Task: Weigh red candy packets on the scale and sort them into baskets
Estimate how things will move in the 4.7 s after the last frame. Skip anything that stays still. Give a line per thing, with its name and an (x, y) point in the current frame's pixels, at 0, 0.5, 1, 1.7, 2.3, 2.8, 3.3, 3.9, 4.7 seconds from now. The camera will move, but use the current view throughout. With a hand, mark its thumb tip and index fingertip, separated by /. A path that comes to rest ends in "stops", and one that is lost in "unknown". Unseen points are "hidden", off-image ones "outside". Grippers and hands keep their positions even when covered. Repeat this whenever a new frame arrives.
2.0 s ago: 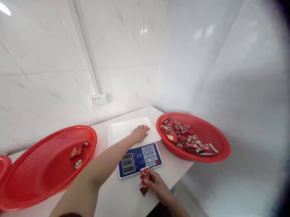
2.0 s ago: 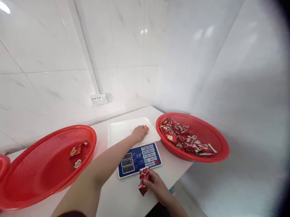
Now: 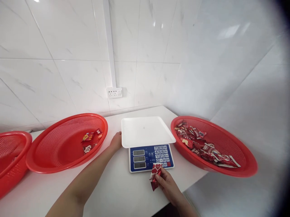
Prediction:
red and white patterned candy packet: (156, 171) (156, 171) (149, 166) (140, 157) (144, 164) (150, 133) stops
red candy packet with yellow label: (155, 184) (155, 184) (149, 184) (160, 151) (150, 126) stops
small red and white candy packet: hidden hidden hidden hidden hidden hidden hidden (222, 132) (155, 140)
right hand: (156, 173)/(153, 173) (156, 174)/(153, 172) (151, 177)/(148, 168) (162, 150)/(161, 145) (147, 156)/(146, 158) (177, 134)/(177, 123) unknown

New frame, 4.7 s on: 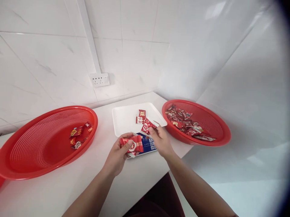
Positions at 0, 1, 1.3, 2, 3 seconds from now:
red candy packet with round logo: (133, 144) (135, 124) stops
red candy packet with white print: (131, 154) (116, 135) (103, 128) (116, 130) (136, 115)
left hand: (132, 139)/(132, 135) (116, 132)/(115, 127) (104, 130)/(94, 120) (116, 129)/(113, 121) (149, 176)/(143, 179)
right hand: (149, 127)/(146, 120) (147, 133)/(147, 123) (155, 146)/(153, 145) (152, 160)/(148, 158) (153, 161)/(149, 160)

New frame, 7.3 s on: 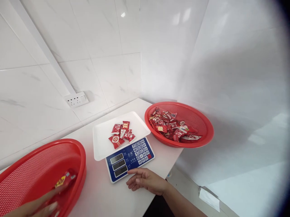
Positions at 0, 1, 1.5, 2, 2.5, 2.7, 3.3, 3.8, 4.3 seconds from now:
red candy packet with round logo: (116, 140) (116, 140) (116, 140) (116, 140) (116, 140) (116, 140) (116, 140) (113, 138) (78, 140)
small red and white candy packet: (130, 136) (130, 136) (130, 136) (130, 136) (132, 137) (118, 128) (57, 163) stops

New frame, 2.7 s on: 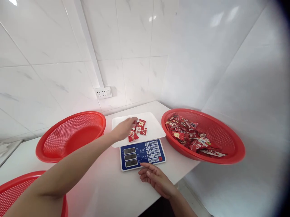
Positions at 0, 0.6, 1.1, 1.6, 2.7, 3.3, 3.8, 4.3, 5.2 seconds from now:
red and white patterned candy packet: (141, 131) (141, 131) (141, 131) (141, 131) (139, 130) (126, 129) (106, 135) (87, 140) (87, 140)
red candy packet with yellow label: (142, 123) (142, 123) (142, 123) (142, 123) (142, 123) (140, 124) (139, 126) (147, 126) (129, 136)
red candy packet with round logo: (132, 136) (132, 136) (129, 131) (101, 125) hidden hidden hidden hidden hidden
small red and white candy packet: (135, 123) (83, 140) stops
red candy packet with white print: (133, 124) (133, 124) (133, 124) (133, 124) (133, 124) (133, 124) (133, 124) (130, 119) hidden
left hand: (133, 124)/(137, 121) (115, 132)/(119, 128) (123, 134)/(130, 131) (96, 122)/(98, 120) (96, 133)/(100, 128) (123, 126)/(123, 130) (107, 130)/(109, 125) (130, 125)/(130, 123) (129, 137)/(130, 140)
right hand: (147, 172)/(141, 164) (147, 172)/(141, 165) (147, 171)/(141, 164) (147, 171)/(141, 164) (141, 133)/(140, 127) (136, 127)/(134, 125) (137, 129)/(136, 123) (146, 127)/(145, 124) (129, 133)/(128, 134)

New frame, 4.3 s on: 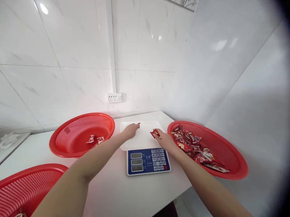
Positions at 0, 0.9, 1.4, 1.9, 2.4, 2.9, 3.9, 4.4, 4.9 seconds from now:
red candy packet with yellow label: (155, 133) (140, 140) (126, 139) (112, 138) (101, 138) stops
red plastic basket: (27, 193) (27, 193) (27, 193) (27, 193) (27, 193) (27, 193) (27, 193) (24, 175) (21, 165)
large red snack packet: hidden hidden hidden hidden (206, 142) (166, 147) (181, 157) (179, 160) (168, 156)
left hand: (139, 130)/(139, 128) (144, 140)/(143, 143) unknown
right hand: (154, 134)/(153, 131) (142, 137)/(140, 138) (182, 138)/(177, 137) (205, 163)/(200, 149) (211, 137)/(205, 138) (178, 148)/(172, 148) (190, 156)/(186, 158) (187, 160)/(184, 162) (175, 156)/(173, 158)

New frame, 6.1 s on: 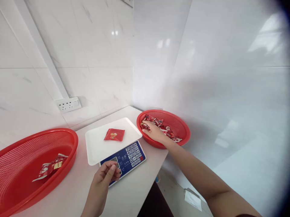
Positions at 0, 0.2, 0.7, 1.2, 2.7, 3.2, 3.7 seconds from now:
left hand: (115, 164)/(117, 165) (115, 152)/(117, 152) (96, 143)/(96, 141) (91, 146)/(89, 142) (92, 145)/(90, 141) (92, 145)/(90, 141) (97, 147)/(96, 144)
right hand: (143, 130)/(141, 122) (153, 136)/(151, 135) (151, 131)/(147, 123) unknown

